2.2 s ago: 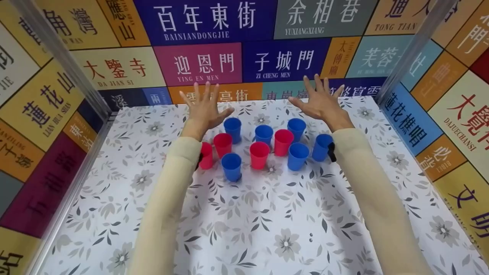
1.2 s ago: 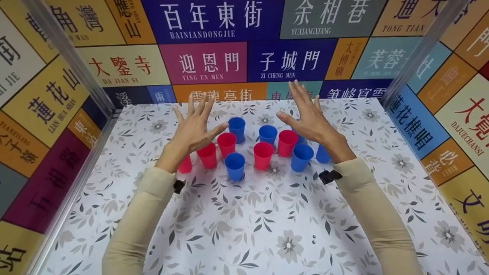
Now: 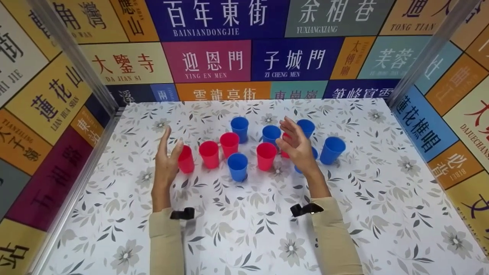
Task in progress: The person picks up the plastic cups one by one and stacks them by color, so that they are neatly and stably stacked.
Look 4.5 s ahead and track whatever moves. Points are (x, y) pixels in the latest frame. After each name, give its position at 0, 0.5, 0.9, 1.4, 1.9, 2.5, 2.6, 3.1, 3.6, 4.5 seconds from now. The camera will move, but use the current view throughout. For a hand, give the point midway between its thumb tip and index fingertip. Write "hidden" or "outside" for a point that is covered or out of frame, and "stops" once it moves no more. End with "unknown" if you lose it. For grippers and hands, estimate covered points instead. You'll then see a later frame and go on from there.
red plastic cup: (266, 156) (266, 156) (266, 156) (266, 156) (265, 156) (263, 154) (262, 152) (258, 142) (245, 133) (206, 134)
left hand: (180, 132) (181, 143) (185, 146) (189, 148) (191, 152) stops
right hand: (286, 126) (272, 136) (272, 140) (272, 145) (271, 147) (268, 143) (267, 141) (262, 131) (248, 122) (207, 123)

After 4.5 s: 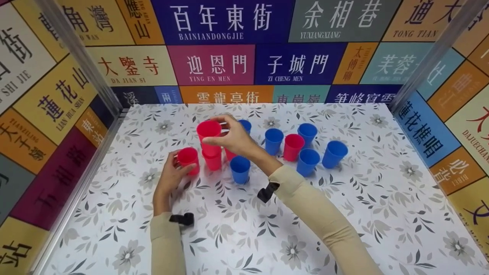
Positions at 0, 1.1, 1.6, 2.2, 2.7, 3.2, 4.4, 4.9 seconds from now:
red plastic cup: (209, 136) (183, 145) (187, 156) stops
right hand: (211, 125) (185, 133) (191, 140) (203, 136) (236, 122) (270, 118) (302, 130) (301, 134)

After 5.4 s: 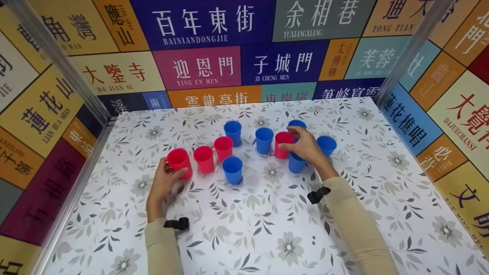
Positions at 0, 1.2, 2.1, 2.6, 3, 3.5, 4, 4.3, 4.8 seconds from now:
red plastic cup: (283, 145) (281, 131) (243, 126) (211, 122) (191, 128) (175, 138) (177, 150) (178, 158) (178, 158)
right hand: (288, 132) (284, 120) (245, 114) (212, 111) (192, 116) (176, 126) (177, 138) (180, 140) (199, 132)

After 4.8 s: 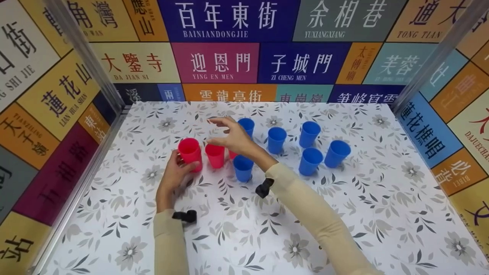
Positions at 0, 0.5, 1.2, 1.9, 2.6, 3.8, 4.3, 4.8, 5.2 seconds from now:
red plastic cup: (233, 154) (233, 154) (233, 154) (236, 145) (233, 145) (234, 138) (226, 132) (213, 127) (201, 125)
right hand: (213, 126) (235, 123) (247, 133) (244, 136) (241, 138) (240, 129) (231, 123) (217, 117) (206, 115)

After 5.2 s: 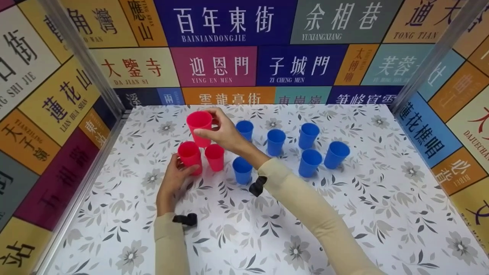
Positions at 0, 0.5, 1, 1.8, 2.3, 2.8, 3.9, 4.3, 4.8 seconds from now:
red plastic cup: (200, 128) (187, 134) (185, 141) (189, 152) stops
red plastic cup: (215, 157) (215, 157) (215, 157) (215, 157) (215, 157) (215, 157) (213, 158) (212, 154) (212, 146)
right hand: (205, 119) (191, 125) (191, 131) (199, 132) (211, 133) (215, 139) (217, 148) (216, 144) (213, 136)

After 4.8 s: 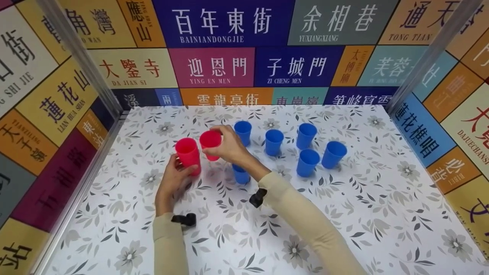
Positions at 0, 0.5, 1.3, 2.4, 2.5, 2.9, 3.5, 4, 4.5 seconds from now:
red plastic cup: (211, 145) (204, 137) (182, 133) (186, 149) stops
right hand: (212, 136) (205, 126) (183, 124) (209, 131) (217, 130) (248, 128) (309, 124) (336, 120) (346, 126)

